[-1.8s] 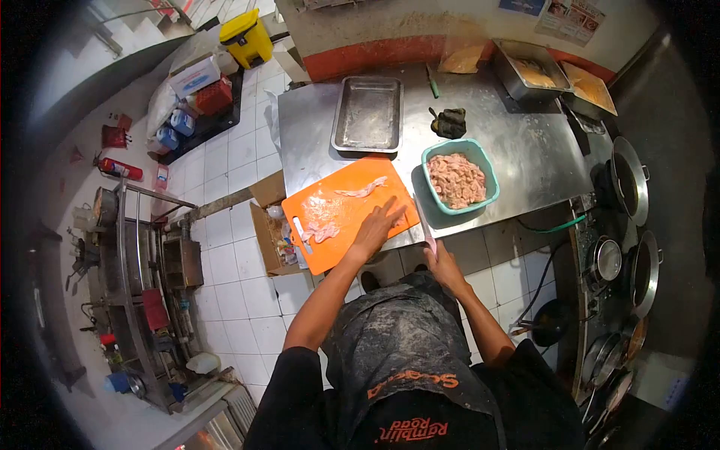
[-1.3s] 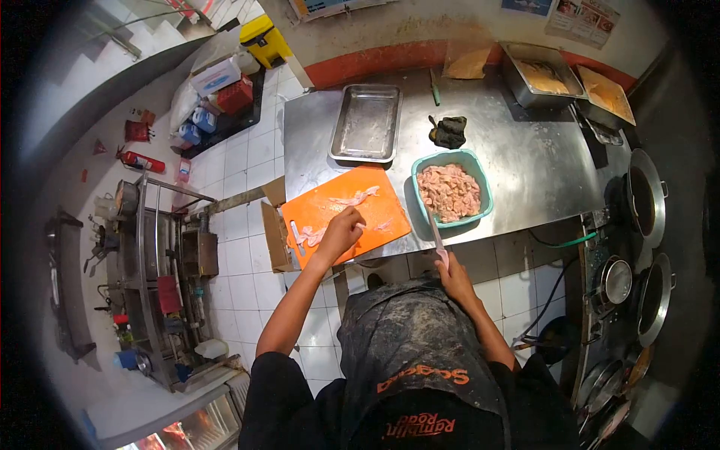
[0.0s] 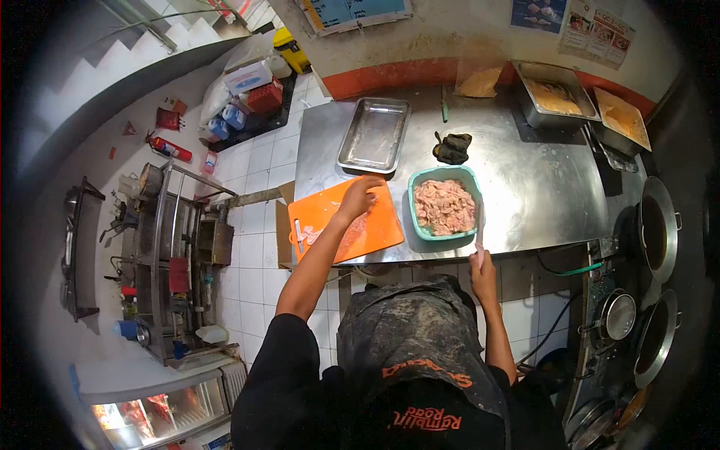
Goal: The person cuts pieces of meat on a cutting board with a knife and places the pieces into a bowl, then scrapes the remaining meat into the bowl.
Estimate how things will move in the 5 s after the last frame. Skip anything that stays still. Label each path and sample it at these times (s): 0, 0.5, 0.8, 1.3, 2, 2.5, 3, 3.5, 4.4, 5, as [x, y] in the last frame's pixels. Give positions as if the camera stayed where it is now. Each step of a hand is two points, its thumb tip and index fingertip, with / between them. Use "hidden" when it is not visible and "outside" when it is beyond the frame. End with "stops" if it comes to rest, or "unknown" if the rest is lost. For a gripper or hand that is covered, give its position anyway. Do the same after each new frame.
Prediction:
knife with pink handle: [480, 233] [402, 234] [369, 235] [379, 237] [359, 237] [360, 238] [375, 250] [362, 251] [352, 241] [367, 252]
left hand: [377, 196]/[380, 183] [349, 235]/[348, 234] [332, 241]/[332, 237] [341, 239]/[342, 233] [351, 231]/[350, 230] [350, 231]/[349, 230] [349, 234]/[347, 230] [344, 238]/[341, 235] stops
right hand: [471, 252]/[473, 245] [412, 253]/[416, 244] [376, 246]/[379, 236] [389, 251]/[392, 240] [370, 251]/[361, 231] [374, 253]/[364, 232] [387, 264]/[379, 244] [370, 265]/[362, 245] [365, 257]/[356, 237] [381, 267]/[367, 245]

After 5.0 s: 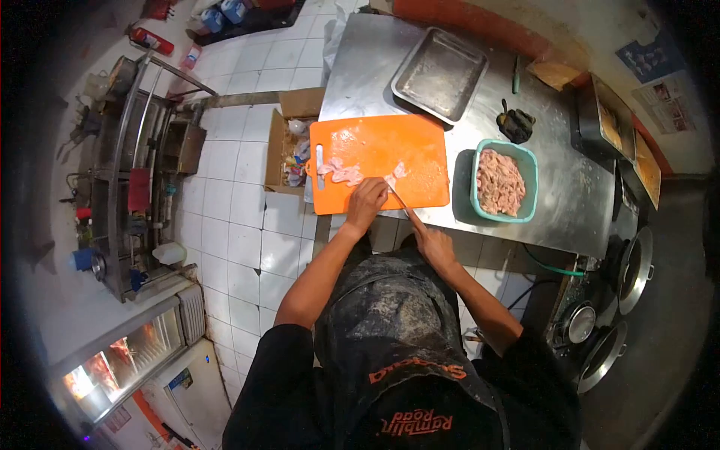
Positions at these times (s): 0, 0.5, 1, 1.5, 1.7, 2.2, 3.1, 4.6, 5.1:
knife with pink handle: [405, 207] [393, 191] [424, 194] [409, 200] [391, 213] [405, 206] [386, 188] [422, 201] [457, 216]
long strip of raw meat: [390, 179] [389, 179] [377, 189] [385, 186] [379, 184] [385, 184] [391, 184] [379, 187] [419, 166]
left hand: [385, 189]/[385, 183] [383, 191]/[383, 185] [368, 189]/[365, 184] [386, 178]/[386, 175] [384, 177]/[386, 174] [380, 186]/[382, 183] [384, 190]/[384, 185] [373, 199]/[375, 196] [415, 190]/[419, 184]
right hand: [416, 228]/[409, 200] [408, 220]/[402, 193] [426, 220]/[432, 197] [408, 227]/[417, 205] [392, 233]/[399, 212] [404, 230]/[416, 209] [387, 219]/[393, 195] [425, 227]/[433, 205] [454, 241]/[465, 222]

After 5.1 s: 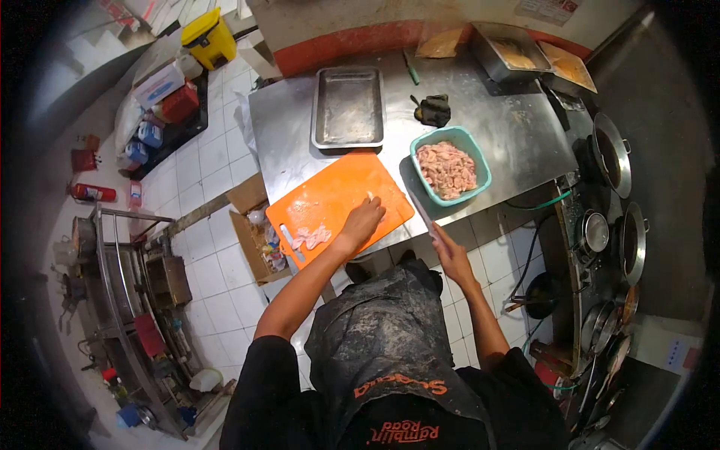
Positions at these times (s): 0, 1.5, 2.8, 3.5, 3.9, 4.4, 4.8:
knife with pink handle: [425, 218] [402, 198] [397, 210] [370, 212] [370, 212] [386, 224] [374, 230]
wide strip of raw meat: [318, 236] [368, 209] [358, 216] [368, 205] [367, 204] [362, 211] [362, 210]
left hand: [379, 218]/[380, 211] [366, 220]/[360, 211] [318, 240]/[317, 239] [366, 211]/[363, 208] [365, 211]/[363, 209] [362, 221]/[355, 213] [357, 222]/[352, 219]
right hand: [435, 240]/[435, 220] [418, 215]/[411, 194] [410, 224]/[403, 206] [387, 230]/[378, 210] [389, 235]/[381, 212] [403, 241]/[394, 219] [389, 247]/[380, 225]

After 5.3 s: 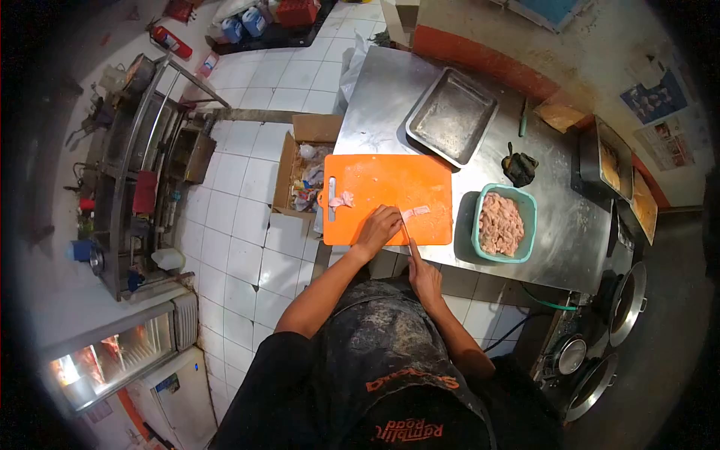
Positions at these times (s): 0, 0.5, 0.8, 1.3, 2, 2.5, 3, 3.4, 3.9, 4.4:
knife with pink handle: [408, 237] [402, 221] [408, 240] [404, 227] [427, 228] [433, 230] [398, 238] [449, 226] [423, 230] [422, 220]
wide strip of raw meat: [409, 213] [409, 213] [409, 214] [410, 213] [396, 218] [397, 219] [375, 219] [420, 215] stops
small piece of raw meat: [342, 200] [342, 200] [342, 200] [342, 200] [342, 200] [342, 200] [342, 200] [342, 200] [348, 201] [385, 210]
left hand: [399, 220]/[399, 216] [399, 222]/[399, 217] [398, 221]/[399, 216] [400, 221]/[399, 217] [389, 222]/[387, 216] [396, 216]/[395, 212] [366, 215]/[364, 214] [416, 215]/[413, 210] [352, 201]/[351, 194] [380, 199]/[380, 202]
right hand: [408, 254]/[412, 230] [404, 247]/[409, 224] [406, 256]/[410, 233] [405, 253]/[413, 231] [423, 254]/[432, 234] [428, 252]/[438, 234] [405, 257]/[411, 237] [442, 246]/[452, 230] [421, 247]/[429, 232] [419, 243]/[430, 226]

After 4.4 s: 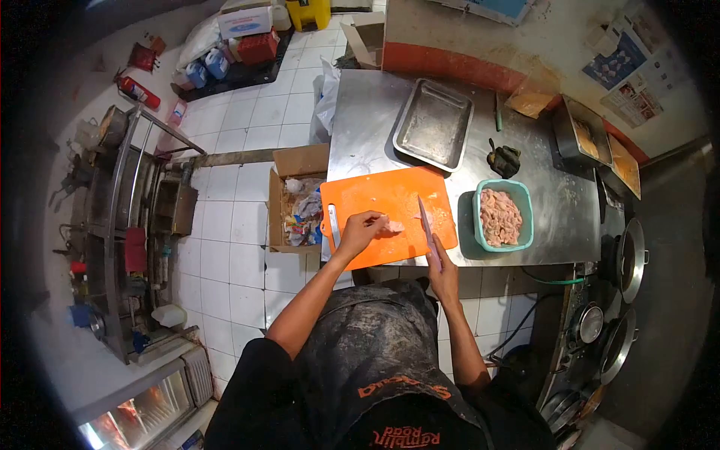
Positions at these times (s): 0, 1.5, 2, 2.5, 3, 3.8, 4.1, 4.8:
knife with pink handle: [428, 228] [408, 243] [398, 242] [393, 234] [396, 237] [395, 238] [392, 232] [406, 243]
left hand: [384, 217]/[384, 219] [375, 232]/[376, 224] [374, 241]/[371, 235] [388, 229]/[389, 225] [390, 229]/[390, 223] [389, 232]/[390, 226] [390, 231]/[390, 227] [380, 237]/[380, 230]
right hand: [430, 251]/[436, 232] [412, 263]/[415, 245] [402, 264]/[406, 243] [395, 257]/[400, 235] [397, 262]/[402, 240] [395, 261]/[401, 239] [394, 258]/[399, 237] [406, 263]/[413, 241]

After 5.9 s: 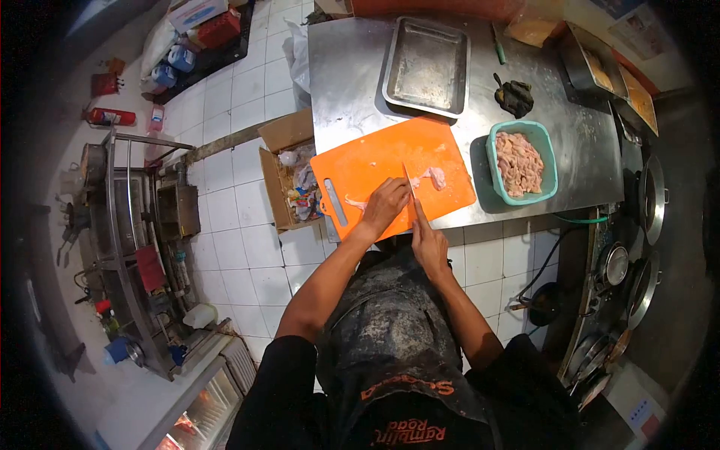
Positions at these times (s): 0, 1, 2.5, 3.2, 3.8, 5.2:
knife with pink handle: [413, 196] [416, 217] [427, 210] [404, 216] [404, 218] [415, 218]
small piece of raw meat: [413, 183] [403, 195] [393, 203] [388, 199] [393, 196] [376, 204]
left hand: [409, 193]/[408, 187] [398, 204]/[396, 196] [394, 210]/[392, 200] [379, 206]/[376, 202] [388, 200]/[388, 194] [371, 210]/[365, 202]
right hand: [414, 223]/[420, 198] [420, 239]/[421, 216] [432, 232]/[433, 208] [411, 238]/[412, 214] [408, 235]/[408, 212] [415, 236]/[419, 213]

